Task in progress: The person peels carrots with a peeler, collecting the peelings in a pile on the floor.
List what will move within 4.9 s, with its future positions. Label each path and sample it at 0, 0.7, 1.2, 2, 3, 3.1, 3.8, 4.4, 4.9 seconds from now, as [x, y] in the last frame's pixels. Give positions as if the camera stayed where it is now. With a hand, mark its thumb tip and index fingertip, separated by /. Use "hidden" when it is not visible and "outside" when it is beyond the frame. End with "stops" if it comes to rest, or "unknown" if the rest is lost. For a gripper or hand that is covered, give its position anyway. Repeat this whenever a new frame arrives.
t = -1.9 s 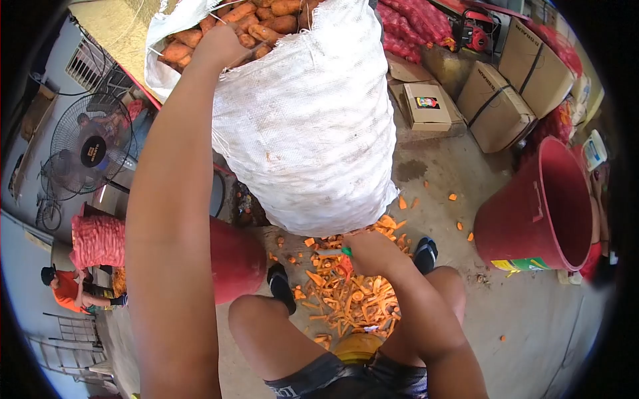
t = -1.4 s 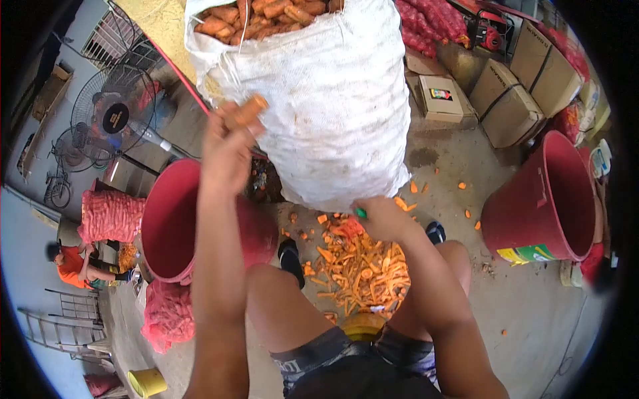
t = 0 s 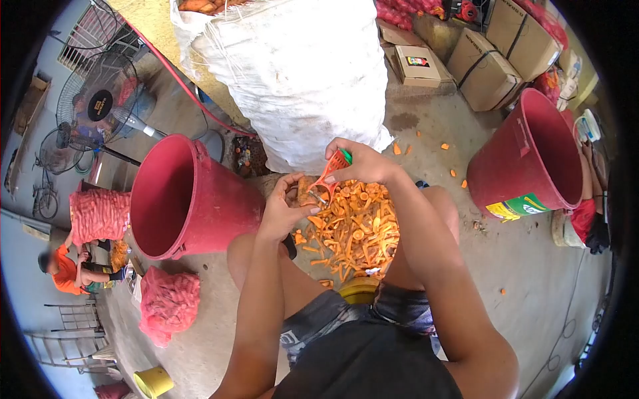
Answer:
orange vegetable peeler: [330, 174] [338, 159] [337, 158] [341, 154] [334, 169] [342, 156] [327, 169] [333, 162] [342, 154]
green-handled knife: [345, 155] [355, 143] [357, 144] [361, 139] [355, 150] [362, 143] [350, 153] [356, 147] [362, 142]
left hand: [319, 210]/[305, 177] [317, 217]/[309, 183] [313, 206]/[309, 177] [309, 210]/[309, 178] [317, 214]/[311, 178] [315, 219]/[312, 181] [290, 186]/[303, 164] [306, 198]/[303, 171] [302, 199]/[304, 175]
right hand: [329, 182]/[331, 161] [337, 164]/[340, 148] [335, 168]/[336, 151] [340, 160]/[344, 144] [335, 173]/[335, 156] [341, 161]/[344, 147] [326, 173]/[328, 155] [332, 167]/[337, 151] [339, 157]/[345, 143]

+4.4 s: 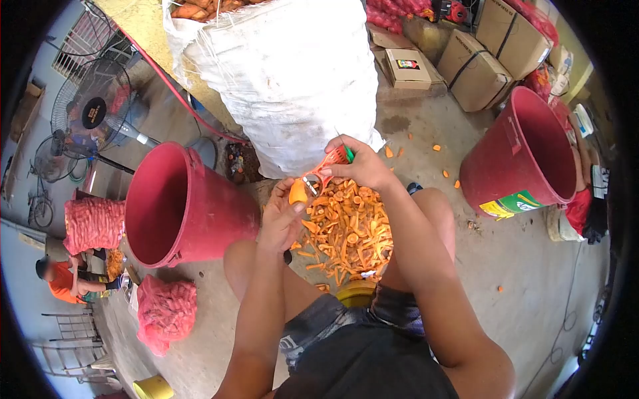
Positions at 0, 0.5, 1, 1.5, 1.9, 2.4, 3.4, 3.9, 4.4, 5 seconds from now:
orange vegetable peeler: [326, 167] [333, 158] [331, 161] [333, 161] [316, 199] [340, 200] [348, 185] [348, 181] [322, 189] [326, 195]
green-handled knife: [347, 151] [353, 146] [352, 147] [349, 146] [318, 189] [334, 182] [338, 172] [342, 166] [325, 173] [336, 173]
slender carrot: hidden hidden hidden hidden hidden hidden outside outside [302, 175] [287, 193]
left hand: [299, 203]/[295, 176] [295, 204]/[297, 180] [294, 202]/[296, 179] [267, 187]/[293, 176] [304, 192]/[306, 192] [308, 207]/[308, 193] outside outside [312, 179]/[301, 178] [275, 177]/[280, 165]
right hand: [324, 171]/[329, 156] [331, 162]/[337, 147] [331, 168]/[336, 152] [335, 165]/[340, 150] [322, 194]/[315, 183] [349, 193]/[343, 187] [357, 173]/[342, 170] [358, 171]/[347, 167] [329, 180]/[324, 172] [331, 194]/[328, 182]

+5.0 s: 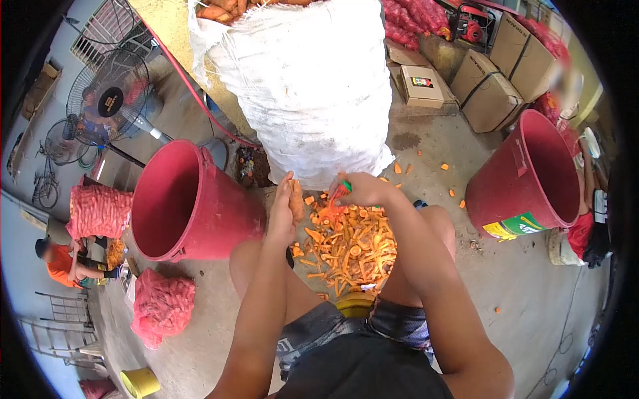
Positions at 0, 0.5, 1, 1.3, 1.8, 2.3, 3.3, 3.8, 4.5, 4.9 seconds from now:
orange vegetable peeler: [333, 205] [323, 200] [333, 182] [331, 184] [322, 204] [324, 203] [343, 172] [344, 171] [339, 178] [339, 180]
green-handled knife: [345, 185] [338, 181] [348, 168] [348, 168] [335, 185] [335, 186] [355, 155] [356, 155] [356, 164] [349, 166]
slender carrot: [297, 200] [311, 201] [308, 208] [312, 212] [311, 205] [309, 210] [312, 215] stops
left hand: [286, 184]/[292, 173] [306, 192]/[315, 182] [299, 194]/[312, 186] [308, 196]/[319, 191] [306, 194]/[318, 187] [306, 196]/[315, 188] [307, 198]/[318, 193] [310, 198]/[322, 196] [305, 199]/[318, 199] [310, 202]/[325, 204]
right hand: [339, 205]/[337, 193] [328, 203]/[329, 181] [332, 187]/[339, 167] [333, 190]/[339, 169] [328, 208]/[328, 185] [327, 204]/[328, 180] [346, 175]/[354, 154] [347, 177]/[354, 157] [345, 180]/[351, 159] [340, 187]/[345, 165]

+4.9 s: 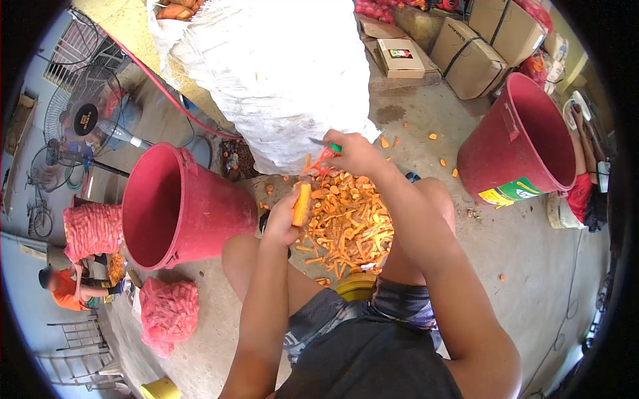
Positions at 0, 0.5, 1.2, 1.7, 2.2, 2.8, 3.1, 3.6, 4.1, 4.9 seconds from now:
orange vegetable peeler: [321, 162] [314, 173] [322, 183] hidden hidden [301, 186] [301, 179] [331, 167] [361, 155] [347, 144]
green-handled knife: [330, 146] [329, 156] [330, 171] [330, 176] [317, 184] [300, 195] [304, 186] [334, 160] [363, 134] [350, 127]
slender carrot: [302, 204] [301, 205] [298, 199] [305, 204] [302, 199] [284, 189] [288, 189] [274, 196] [169, 207] hidden
left hand: [295, 188]/[311, 188] [294, 185]/[309, 188] [300, 188]/[306, 184] [314, 210]/[320, 196] [313, 202]/[314, 190] [266, 173]/[277, 178] [282, 178]/[287, 178] [268, 183]/[269, 192] [235, 120]/[212, 111] [240, 108]/[236, 107]
right hand: [323, 169]/[326, 145] [323, 171]/[326, 152] [336, 177]/[329, 166] [335, 190]/[337, 181] [340, 184]/[340, 178] [312, 192]/[309, 182] [313, 183]/[313, 174] [341, 174]/[344, 174] [375, 143]/[372, 140] [359, 132]/[356, 130]

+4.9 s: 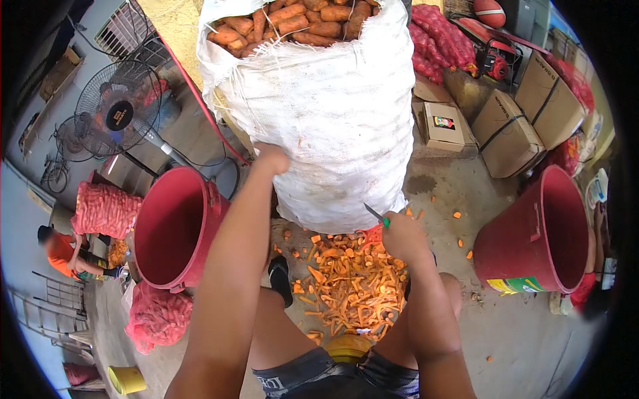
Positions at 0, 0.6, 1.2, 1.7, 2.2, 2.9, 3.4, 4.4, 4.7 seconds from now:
orange vegetable peeler: [373, 235] [373, 226] [373, 224] [316, 261] [311, 271] [333, 259] [329, 264] [330, 262] [333, 251]
green-handled knife: [381, 218] [384, 211] [382, 211] [330, 249] [321, 256] [354, 243] [351, 248] [352, 246] [356, 235]
stubby wide carrot: hidden [289, 21] [266, 19] [299, 240] [300, 258] [291, 260] [309, 272] stops
left hand: [277, 163]/[272, 159] [290, 26]/[290, 17] [283, 36]/[265, 19] [309, 247]/[297, 232] [307, 265]/[298, 248] [300, 277]/[292, 243] [313, 290]/[309, 254] [311, 289]/[304, 257] [302, 286]/[302, 250]
right hand: [388, 227]/[386, 222] [387, 217]/[386, 213] [385, 218]/[382, 212] [330, 258]/[328, 245] [323, 264]/[321, 255] [333, 268]/[341, 249] [327, 268]/[333, 251] [329, 267]/[334, 248] [332, 257]/[339, 240]

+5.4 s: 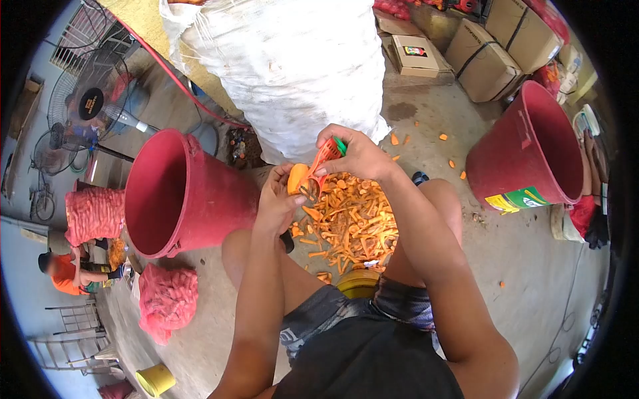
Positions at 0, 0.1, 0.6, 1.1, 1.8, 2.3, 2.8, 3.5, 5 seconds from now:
orange vegetable peeler: [321, 164] [321, 164] [321, 162] [321, 161] [322, 160] [322, 160] [322, 161] [325, 159] [329, 179]
green-handled knife: [339, 145] [340, 144] [341, 143] [342, 142] [343, 141] [343, 142] [342, 141] [344, 140] [329, 167]
left hand: [304, 196]/[293, 166] [306, 201]/[296, 167] [307, 196]/[296, 163] [301, 191]/[296, 161] [305, 194]/[298, 164] [305, 191]/[300, 161] [305, 196]/[298, 164] [306, 196]/[303, 164] [315, 193]/[308, 181]
right hand: [319, 171]/[321, 150] [321, 172]/[323, 149] [321, 169]/[323, 146] [321, 164]/[324, 143] [323, 168]/[325, 147] [323, 168]/[324, 147] [322, 169]/[323, 148] [327, 165]/[329, 145] [341, 175]/[339, 166]

